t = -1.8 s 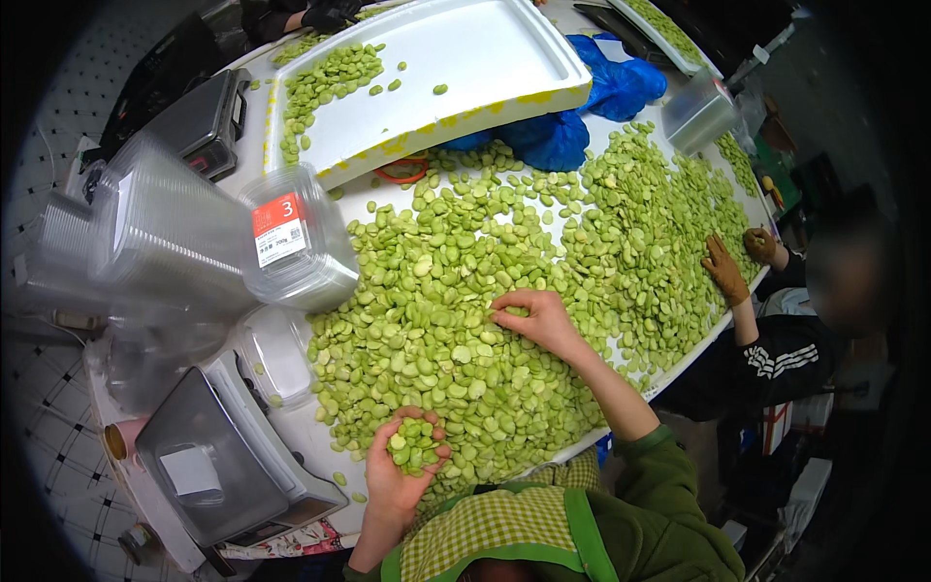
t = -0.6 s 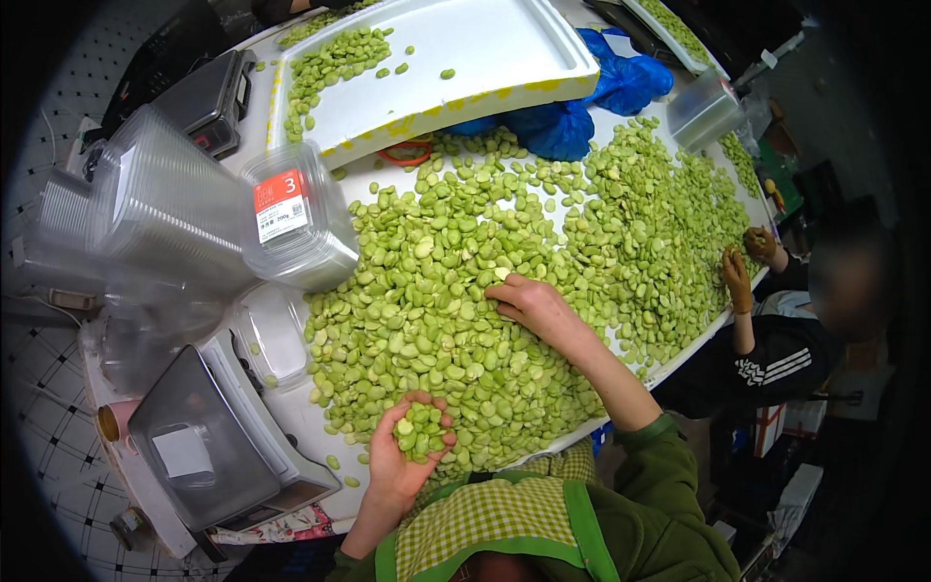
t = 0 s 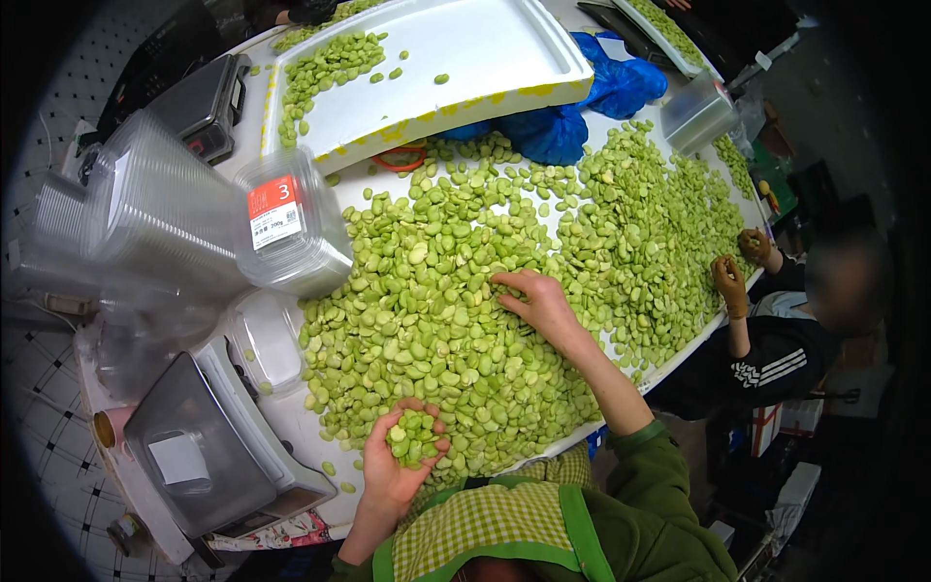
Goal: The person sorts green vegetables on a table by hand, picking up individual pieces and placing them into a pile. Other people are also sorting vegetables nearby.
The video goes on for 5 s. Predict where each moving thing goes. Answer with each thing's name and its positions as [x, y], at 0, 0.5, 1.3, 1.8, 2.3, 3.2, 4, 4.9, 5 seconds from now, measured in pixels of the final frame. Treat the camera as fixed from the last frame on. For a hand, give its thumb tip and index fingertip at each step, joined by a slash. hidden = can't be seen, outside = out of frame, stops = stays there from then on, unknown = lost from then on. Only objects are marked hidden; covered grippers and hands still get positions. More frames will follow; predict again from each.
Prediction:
right hand: [500, 300]/[496, 279] [531, 286]/[530, 283] [548, 316]/[551, 321] [563, 312]/[557, 297] [517, 336]/[501, 328] [505, 335]/[505, 329] [522, 313]/[520, 310] [534, 320]/[529, 308] [511, 343]/[504, 330]

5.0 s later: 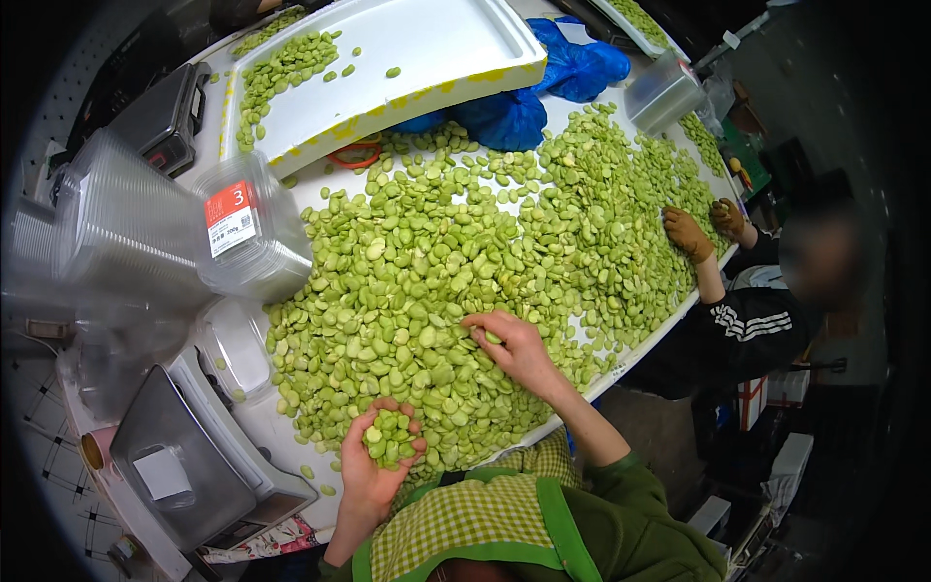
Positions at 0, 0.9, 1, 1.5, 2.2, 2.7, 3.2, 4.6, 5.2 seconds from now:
large handful of green broad beans: [390, 438] [384, 440] [384, 439] [386, 440] [387, 439] [386, 440] [386, 438] [385, 439] [388, 418]
left hand: [370, 411]/[387, 406] [364, 414]/[382, 408] [364, 414]/[381, 408] [365, 414]/[383, 408] [368, 411]/[386, 405] [366, 412]/[385, 409] [365, 412]/[383, 405] [365, 414]/[382, 408] [351, 404]/[368, 392]
right hand: [477, 333]/[470, 320] [514, 281]/[512, 268] [515, 282]/[513, 268] [542, 274]/[536, 276] [532, 332]/[532, 316] [532, 322]/[531, 314] [564, 266]/[563, 268] [555, 271]/[555, 275] [456, 362]/[449, 367]

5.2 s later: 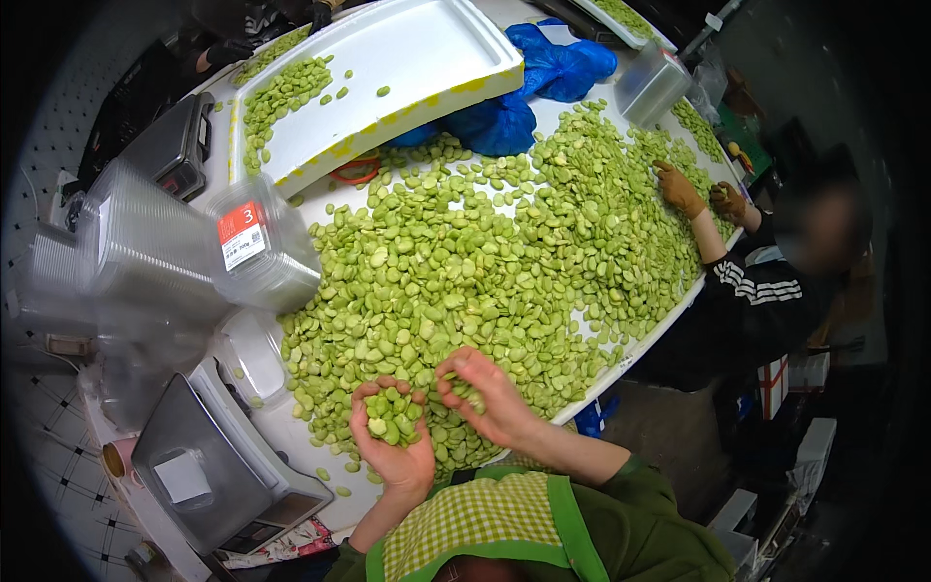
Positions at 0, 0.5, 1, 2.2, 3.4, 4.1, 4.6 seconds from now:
large handful of green broad beans: [393, 415] [448, 428] [537, 438] hidden hidden hidden hidden
small bunch of green broad beans: hidden hidden hidden hidden [397, 445] [387, 451] [385, 461]
left hand: [358, 402]/[373, 391] [420, 429]/[430, 410] [533, 438]/[543, 412] [467, 443]/[486, 442] [379, 432]/[403, 432] [367, 428]/[391, 419] [368, 437]/[382, 423]
right hand: [456, 359]/[450, 365] [438, 388]/[418, 385] [540, 398]/[524, 392] [578, 347]/[577, 336] [448, 435]/[418, 417] [505, 347]/[505, 309] [478, 383]/[472, 368]

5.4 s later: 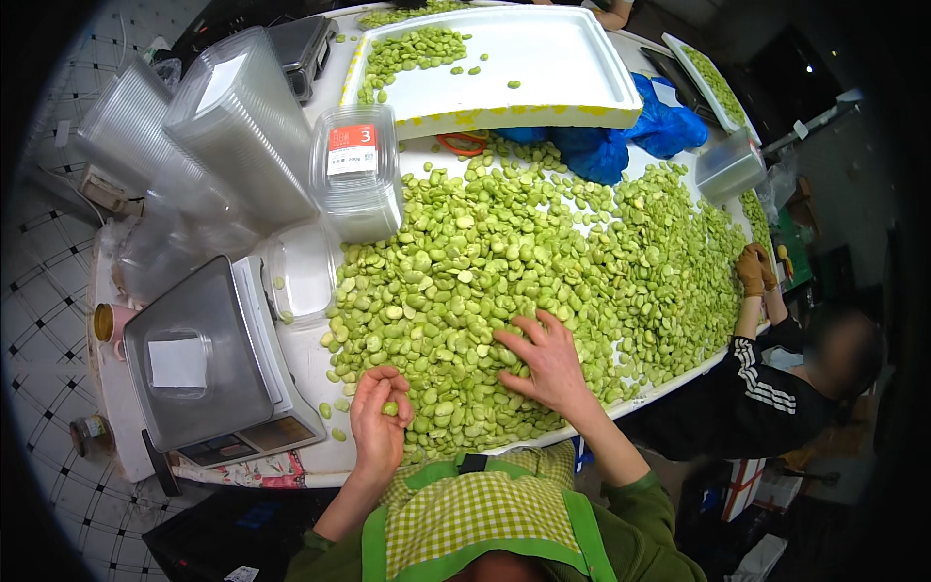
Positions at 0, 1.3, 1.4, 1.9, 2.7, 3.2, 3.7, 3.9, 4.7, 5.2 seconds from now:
left hand: [382, 380]/[391, 372] [389, 375]/[394, 366] [380, 379]/[387, 370] [352, 416]/[342, 398] [383, 344]/[384, 329] [401, 353]/[404, 338] [388, 353]/[388, 337] [390, 355]/[390, 338] [435, 386]/[437, 368] [460, 361]/[465, 339]
right hand: [505, 373]/[501, 332] [505, 322]/[499, 304] [505, 320]/[498, 304] [457, 391]/[446, 368] [495, 258]/[496, 226] [503, 389]/[496, 360] [528, 368]/[559, 327] [460, 357]/[479, 306] [524, 312]/[525, 284] [494, 358]/[493, 332]

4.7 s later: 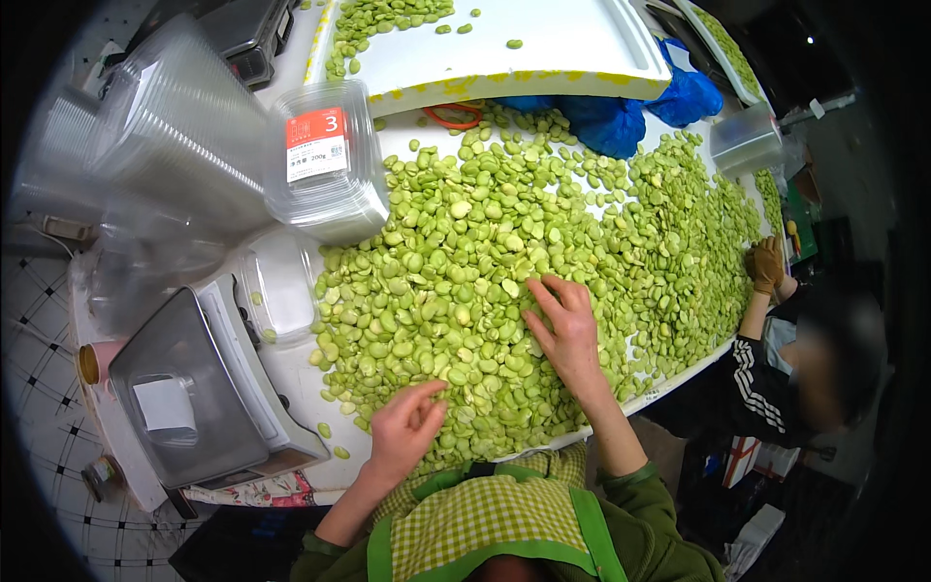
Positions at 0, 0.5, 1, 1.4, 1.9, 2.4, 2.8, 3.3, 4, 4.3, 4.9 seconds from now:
small bunch of green broad beans: hidden hidden hidden hidden [398, 368] [397, 371] [402, 368] [419, 366] [402, 368] [401, 362] [420, 351]
left hand: [439, 404]/[439, 385] [464, 374]/[468, 350] [413, 367]/[425, 360] [410, 373]/[416, 358] [398, 369]/[391, 355] [389, 365]/[388, 349] [393, 357]/[399, 343] [410, 352]/[418, 341] [395, 355]/[398, 344] [395, 351]/[397, 338] [401, 330]/[419, 324]
right hand: [533, 314]/[534, 283] [502, 368]/[500, 338] [542, 261]/[562, 224] [510, 365]/[505, 337] [471, 232]/[466, 202] [507, 331]/[502, 305] [507, 214]/[498, 205] [485, 220]/[488, 219] [473, 212]/[472, 196] [497, 215]/[490, 192] [492, 222]/[486, 195]

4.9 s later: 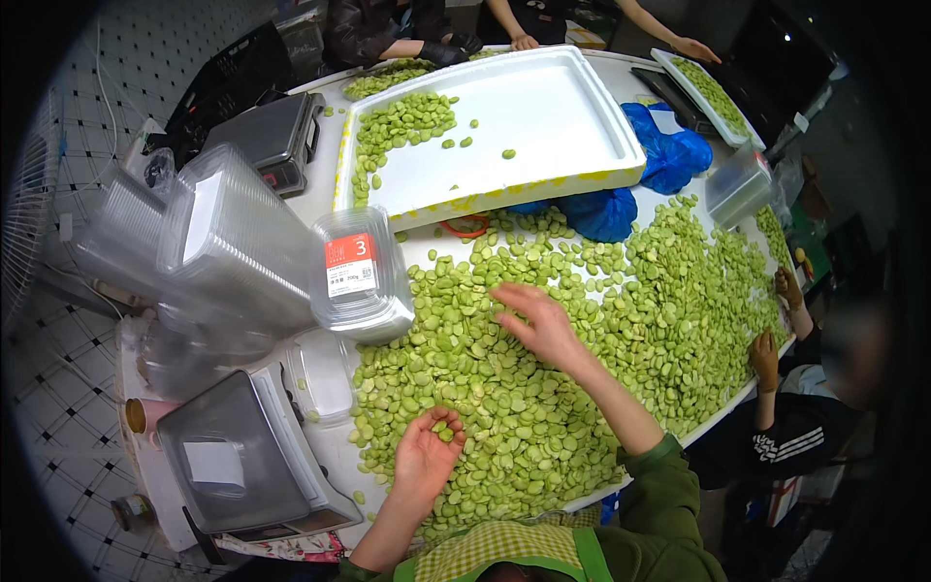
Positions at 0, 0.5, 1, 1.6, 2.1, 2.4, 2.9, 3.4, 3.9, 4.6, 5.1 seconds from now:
small bunch of green broad beans: [442, 431] [438, 443] [430, 446] [467, 421] [437, 438] [443, 441] [427, 448] [434, 448] [428, 449] [435, 447] [470, 442]
left hand: [426, 413]/[442, 408] [429, 428]/[435, 418] [423, 432]/[428, 422] [454, 406]/[472, 396] [427, 422]/[438, 417] [433, 426]/[443, 422] [418, 435]/[424, 429] [426, 434]/[433, 429] [421, 437]/[427, 432] [425, 435]/[431, 430] [462, 429]/[472, 422]
right hand: [500, 320]/[494, 296] [521, 383]/[513, 359] [511, 294]/[509, 284] [511, 381]/[505, 370] [532, 312]/[545, 278] [509, 409]/[497, 372] [533, 451]/[523, 401] [513, 376]/[518, 336] [598, 337]/[607, 315] [583, 325]/[583, 317] [581, 337]/[582, 330]

